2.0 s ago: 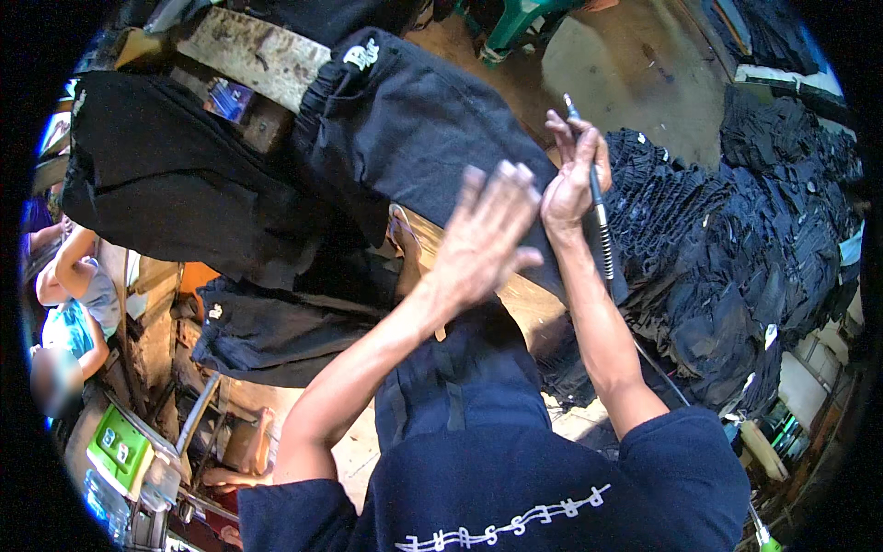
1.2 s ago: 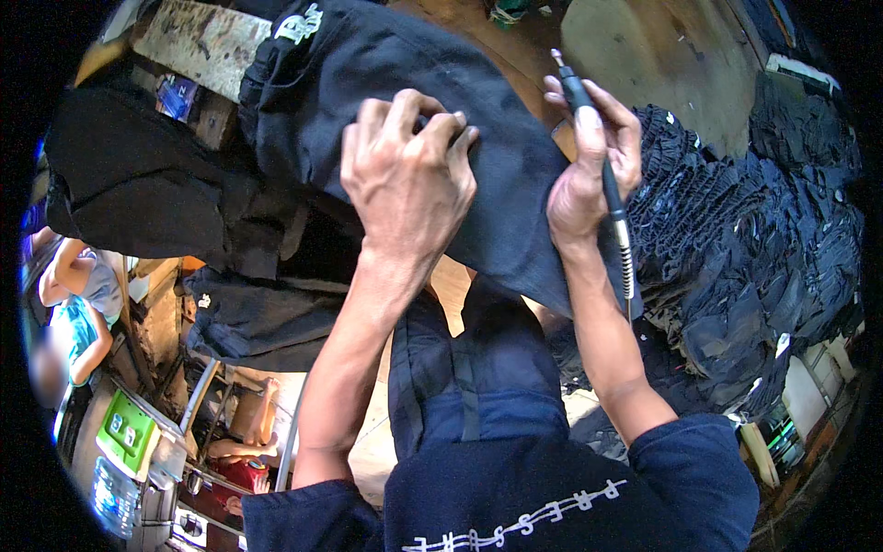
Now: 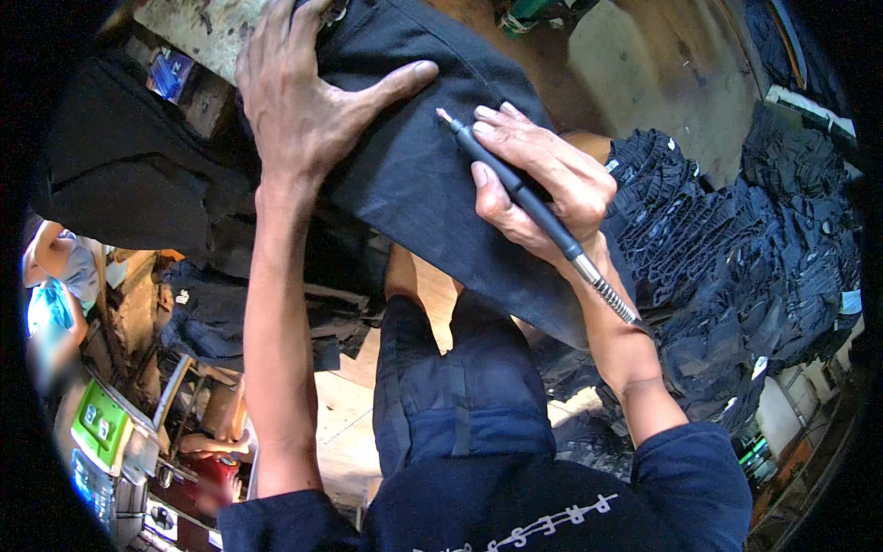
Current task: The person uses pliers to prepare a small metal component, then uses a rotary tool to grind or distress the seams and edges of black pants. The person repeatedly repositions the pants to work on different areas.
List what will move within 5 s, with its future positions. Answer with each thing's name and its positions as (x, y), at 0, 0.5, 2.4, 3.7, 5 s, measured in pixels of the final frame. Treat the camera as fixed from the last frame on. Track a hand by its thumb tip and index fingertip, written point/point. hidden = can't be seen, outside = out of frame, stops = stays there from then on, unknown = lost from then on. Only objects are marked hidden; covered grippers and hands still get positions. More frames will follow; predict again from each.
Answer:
black rotary tool handpiece: (524, 197) (518, 195) (551, 205) (596, 205) (576, 305)
black pants with white logo: (421, 159) (423, 162) hidden (429, 138) (427, 157)
right hand: (481, 163)/(485, 132) (484, 164)/(482, 127) (520, 170)/(514, 138) (542, 167)/(571, 140) (555, 273)/(565, 241)

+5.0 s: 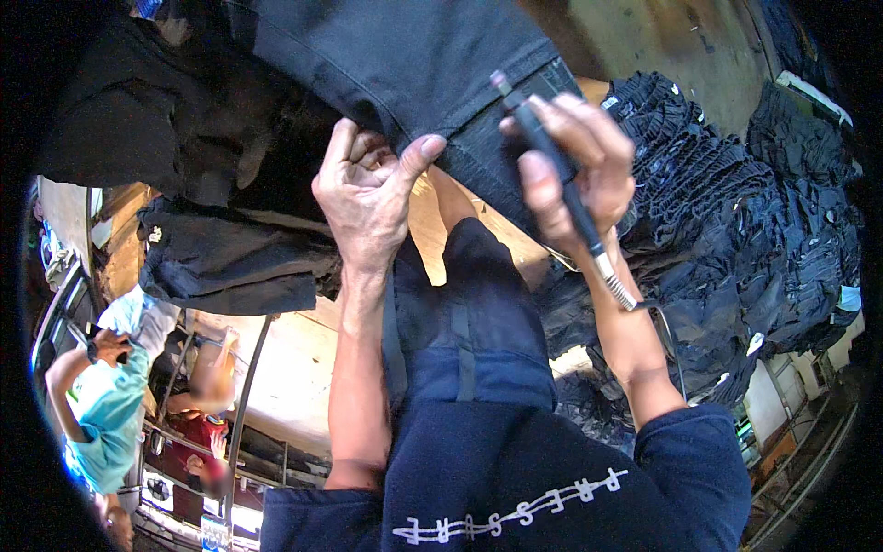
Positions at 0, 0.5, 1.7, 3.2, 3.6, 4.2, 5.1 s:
black rotary tool handpiece: (563, 179) (544, 187) (536, 196) (517, 208) (532, 199) (610, 74) (553, 190)
black pants with white logo: (400, 55) (403, 68) (406, 68) (398, 68) (404, 66) (376, 19) (396, 62)
left hand: (437, 137)/(384, 153) (435, 142)/(388, 133) (432, 141)/(381, 110) (434, 142)/(377, 110) (434, 145)/(373, 110) (425, 145)/(395, 166) (404, 147)/(400, 134)
right hand: (535, 138)/(545, 97) (517, 167)/(518, 134) (507, 169)/(511, 139) (492, 185)/(482, 159) (502, 174)/(502, 144) (537, 60)/(557, 33) (520, 160)/(526, 128)

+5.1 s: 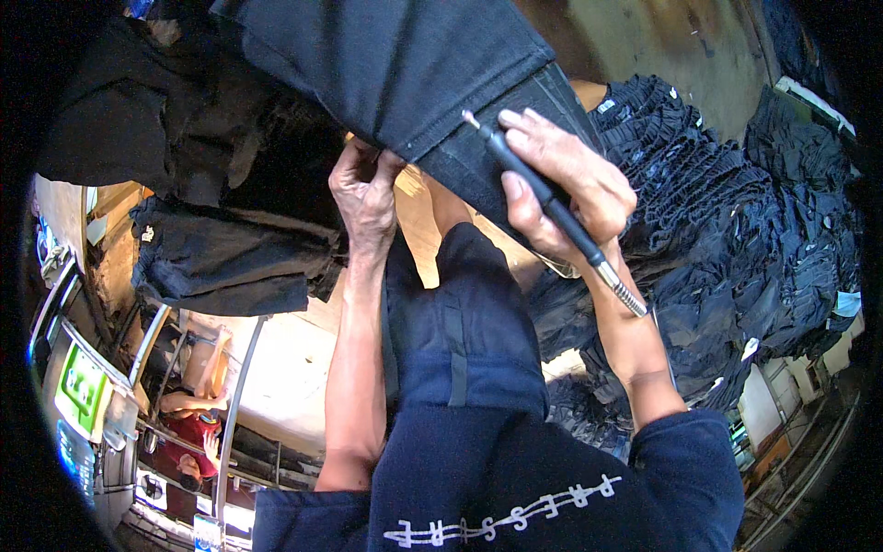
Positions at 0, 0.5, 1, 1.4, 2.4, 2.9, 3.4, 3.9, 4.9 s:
black rotary tool handpiece: (544, 197) (522, 203) (538, 195) (553, 184) (571, 170) (554, 181) (530, 193) (522, 200) (571, 175)
right hand: (509, 165)/(516, 131) (493, 182)/(493, 152) (511, 166)/(513, 137) (526, 153)/(536, 122) (545, 135)/(560, 100) (527, 150)/(534, 118) (508, 169)/(508, 138) (496, 179)/(492, 148) (547, 143)/(560, 119)

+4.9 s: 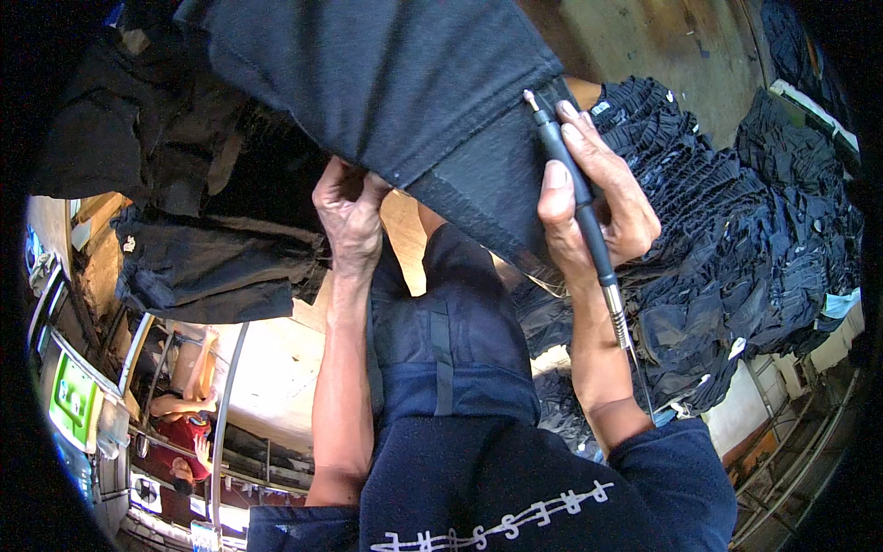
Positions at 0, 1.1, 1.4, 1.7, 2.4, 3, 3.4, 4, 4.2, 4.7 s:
black rotary tool handpiece: (575, 193) (670, 194) (621, 93) (639, 199) (643, 259) (803, 341) (575, 206) (546, 213) (601, 204) (401, 44)
black pants with white logo: (379, 76) (364, 33) outside (394, 18) (477, 98) (681, 269) (459, 70) (453, 66) (422, 56) outside
left hand: (383, 168)/(377, 152) (373, 167)/(367, 155) (220, 143)/(184, 123) unknown
right hand: (551, 158)/(567, 132) (694, 160)/(666, 113) (563, 49)/(604, 34) (606, 154)/(627, 148) (629, 231)/(640, 221) (822, 312)/(828, 317) (520, 199)/(575, 173) (537, 171)/(538, 160) (605, 147)/(602, 109) (343, 22)/outside

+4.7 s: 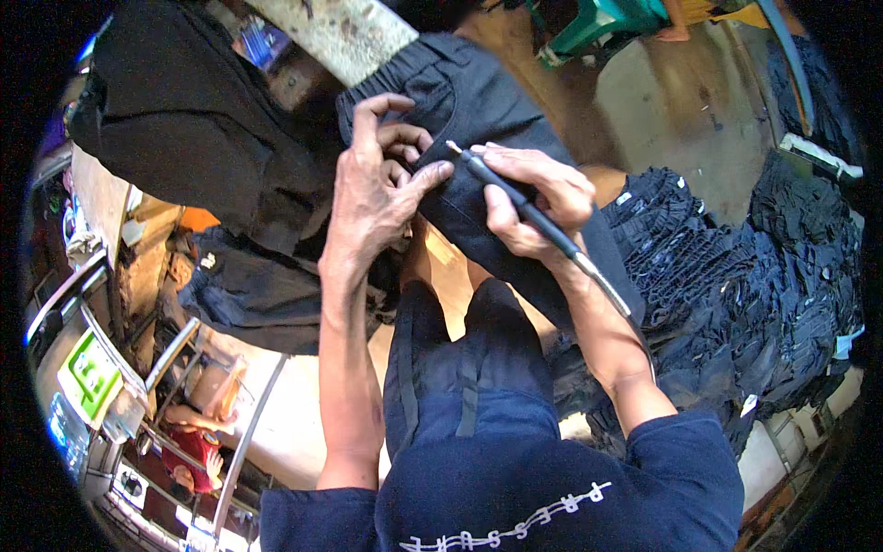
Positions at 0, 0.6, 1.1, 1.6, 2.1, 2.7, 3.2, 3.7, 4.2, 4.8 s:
black rotary tool handpiece: (521, 204) (497, 213) (501, 210) (505, 208) (509, 201) (514, 194) (515, 182) (520, 173) (517, 186) (512, 201)
left hand: (448, 170)/(407, 107) (433, 178)/(394, 108) (442, 174)/(393, 113) (446, 174)/(391, 111) (447, 174)/(389, 114) (446, 174)/(389, 117) (447, 180)/(427, 124) (435, 178)/(398, 118) (444, 175)/(393, 114) (441, 177)/(383, 114)
right hand: (490, 181)/(493, 153) (473, 198)/(468, 173) (476, 191)/(474, 166) (480, 187)/(479, 157) (486, 181)/(486, 151) (491, 172)/(492, 146) (495, 165)/(498, 137) (492, 158)/(499, 129) (493, 168)/(492, 143) (485, 180)/(479, 154)

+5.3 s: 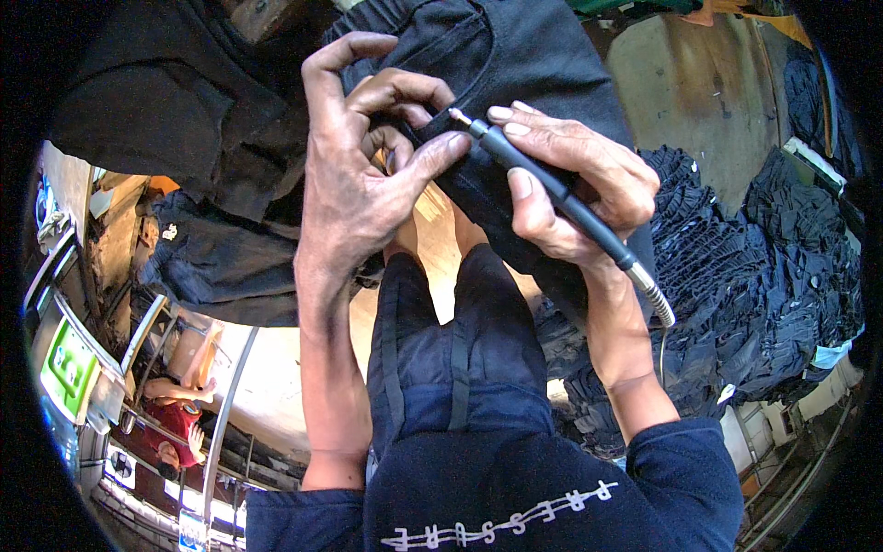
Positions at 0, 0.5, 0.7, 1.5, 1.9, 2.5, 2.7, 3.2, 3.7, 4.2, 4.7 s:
black rotary tool handpiece: (555, 193) (545, 198) (544, 198) (661, 260) (621, 298) (548, 211) (639, 287) (660, 245) (665, 222) (595, 316) (585, 322)
black pants with white logo: (521, 86) (519, 87) (521, 88) (566, 170) (571, 204) (572, 146) (547, 136) (544, 117) (533, 147) (524, 170) (527, 185)
left hand: (463, 143)/(384, 45) (459, 147)/(384, 41) (457, 146)/(382, 44) (512, 114)/outside (479, 74)/outside (491, 26)/outside (510, 50)/outside (582, 247)/(615, 180) (545, 259)/(490, 220) (529, 255)/(498, 233) (528, 259)/(497, 231)
right hand: (513, 164)/(517, 125) (502, 176)/(503, 135) (502, 176)/(502, 138) (624, 237)/(662, 219) (588, 283)/(629, 269) (482, 192)/(546, 161) (590, 254)/(655, 243) (625, 222)/(660, 200) (624, 197)/(659, 176) (579, 297)/(587, 278) (570, 300)/(574, 287)

